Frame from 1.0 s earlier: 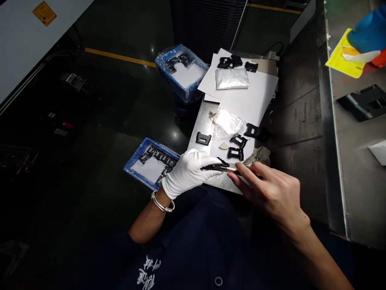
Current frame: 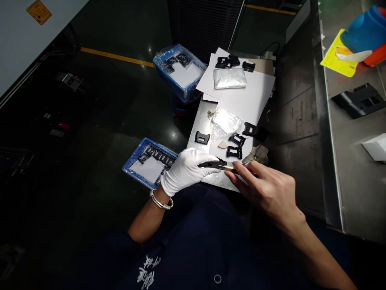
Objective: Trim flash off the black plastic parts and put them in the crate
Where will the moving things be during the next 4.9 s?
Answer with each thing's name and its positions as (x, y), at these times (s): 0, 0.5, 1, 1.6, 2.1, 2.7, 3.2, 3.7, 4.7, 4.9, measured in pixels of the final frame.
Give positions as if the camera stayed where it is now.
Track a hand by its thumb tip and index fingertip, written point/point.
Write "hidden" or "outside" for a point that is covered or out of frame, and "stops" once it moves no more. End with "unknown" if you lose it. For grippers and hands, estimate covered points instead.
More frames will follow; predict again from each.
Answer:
black plastic part: (213, 164) (213, 162) (211, 160) (212, 156) (209, 151) (208, 146) (209, 146) (209, 147) (210, 159) (213, 158)
slim trimming knife: (229, 168) (229, 167) (242, 162) (245, 163) (223, 166) (222, 166) (221, 168) (223, 166) (244, 162) (248, 164)
left hand: (222, 169)/(221, 160) (223, 168)/(220, 159) (219, 162)/(218, 159) (214, 161)/(216, 151) (210, 155)/(212, 149) (206, 157)/(213, 149) (208, 158)/(213, 150) (210, 159)/(217, 153) (216, 162)/(216, 158) (208, 153)/(211, 162)
right hand: (231, 171)/(237, 164) (230, 171)/(235, 165) (241, 167)/(242, 165) (240, 168)/(242, 172) (225, 172)/(225, 162) (223, 171)/(226, 165) (223, 171)/(226, 165) (224, 170)/(228, 164) (243, 168)/(242, 158) (246, 169)/(244, 161)

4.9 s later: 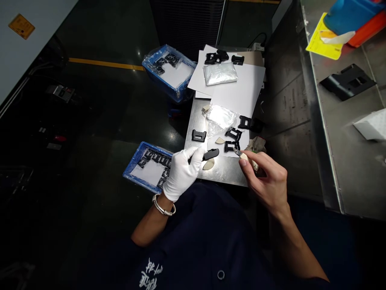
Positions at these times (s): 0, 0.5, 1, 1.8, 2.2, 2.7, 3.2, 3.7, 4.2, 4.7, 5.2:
black plastic part: (208, 155) (211, 156) (213, 161) (213, 161) (207, 149) (205, 149) (204, 147) (201, 145) (201, 143) (200, 142) (202, 148)
slim trimming knife: (243, 156) (244, 156) (239, 150) (237, 150) (221, 164) (219, 163) (216, 164) (219, 161) (215, 159) (211, 160) (217, 158)
left hand: (203, 150)/(207, 159) (205, 148)/(212, 155) (221, 167)/(220, 157) (217, 165)/(221, 153) (209, 158)/(215, 148) (207, 157)/(213, 147) (202, 157)/(210, 148) (203, 155)/(208, 144) (203, 154)/(209, 142) (201, 153)/(207, 142) (205, 153)/(208, 142)
right hand: (241, 161)/(239, 154) (242, 161)/(238, 160) (224, 156)/(221, 151) (231, 155)/(229, 149) (229, 168)/(229, 165) (224, 167)/(226, 167) (220, 167)/(224, 172) (220, 166)/(221, 170) (217, 164)/(219, 164) (213, 166)/(214, 165) (220, 163)/(217, 173)

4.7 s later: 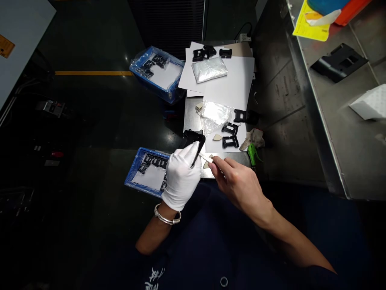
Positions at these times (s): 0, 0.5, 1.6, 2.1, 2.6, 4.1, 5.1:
black plastic part: (195, 143) (197, 149) (198, 149) (199, 148) (199, 147) (215, 165) (211, 169)
slim trimming knife: (209, 160) (214, 158) (211, 161) (212, 161) (215, 159) (244, 152) (246, 161)
left hand: (197, 155)/(202, 142) (202, 154)/(203, 143) (197, 157)/(203, 143) (198, 158)/(204, 144) (200, 158)/(205, 144) (210, 157)/(217, 163) (214, 172)/(218, 165)
right hand: (211, 166)/(212, 165) (217, 163)/(216, 173) (218, 166)/(216, 158) (218, 166)/(216, 159) (220, 164)/(219, 157) (227, 159)/(223, 157) (226, 167)/(223, 163)

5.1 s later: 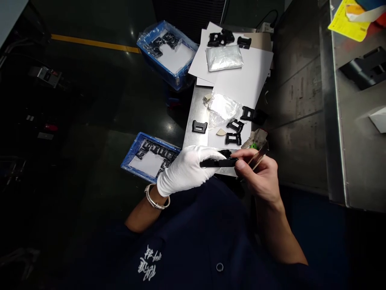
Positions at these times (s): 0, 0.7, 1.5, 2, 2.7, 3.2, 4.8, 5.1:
black plastic part: (218, 161) (219, 157) (220, 146) (226, 151) (215, 150) (217, 148) (204, 163) (214, 151)
slim trimming knife: (258, 157) (249, 167) (220, 157) (233, 144) (228, 154) (215, 161) (228, 158) (228, 158)
left hand: (222, 165)/(227, 158) (227, 163)/(221, 158) (223, 156)/(222, 154) (225, 167)/(224, 167) (225, 158)/(218, 132) (228, 156)/(221, 130) (204, 147)/(201, 146) (210, 132)/(207, 142)
right hand: (235, 161)/(232, 157) (233, 165)/(232, 158) (234, 155)/(235, 163) (239, 143)/(241, 153) (232, 153)/(225, 151) (228, 161)/(232, 174) (254, 145)/(253, 142) (246, 146)/(243, 145)

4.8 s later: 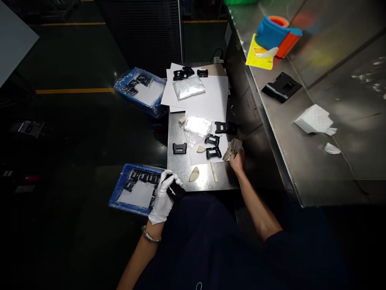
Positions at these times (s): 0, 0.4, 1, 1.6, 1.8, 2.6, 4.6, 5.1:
black plastic part: (176, 191) (187, 175) (209, 157) (221, 146) (222, 147) (222, 147) hidden (239, 186)
left hand: (173, 175)/(172, 173) (179, 158)/(180, 167) unknown
right hand: (230, 156)/(230, 153) (225, 158)/(222, 157) (233, 152)/(233, 151) (230, 152)/(230, 152) (230, 152)/(229, 151) (230, 150)/(228, 149) (352, 211)/(351, 205) (355, 214)/(357, 206)

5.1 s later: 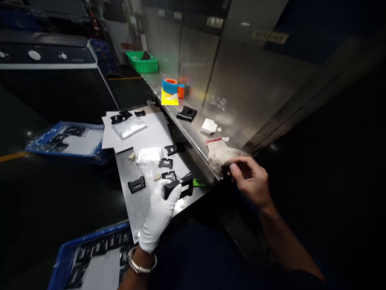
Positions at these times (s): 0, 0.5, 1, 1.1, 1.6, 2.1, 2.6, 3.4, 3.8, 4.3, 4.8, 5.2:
black plastic part: (179, 188) (204, 193) (205, 191) (206, 191) (206, 189) (209, 190) (209, 189) (210, 189) (209, 187) (208, 185) (210, 185) (190, 199)
left hand: (180, 186)/(175, 188) (207, 190)/(204, 187) (212, 188)/(209, 188) (212, 188)/(209, 188) (215, 187)/(210, 188) (217, 187)/(213, 187) (218, 186)/(214, 187) (219, 186)/(216, 187) (217, 184)/(213, 184) (215, 182)/(212, 182) (212, 182)/(205, 184) (191, 201)/(183, 204)
right hand: (230, 168)/(229, 164) (223, 182)/(215, 178) (224, 186)/(215, 183) (224, 186)/(216, 183) (224, 182)/(217, 180) (222, 181)/(215, 181) (224, 181)/(218, 181) (225, 181)/(218, 181) (226, 182)/(219, 182) (225, 183)/(219, 182) (226, 176)/(219, 174) (202, 203)/(200, 183)

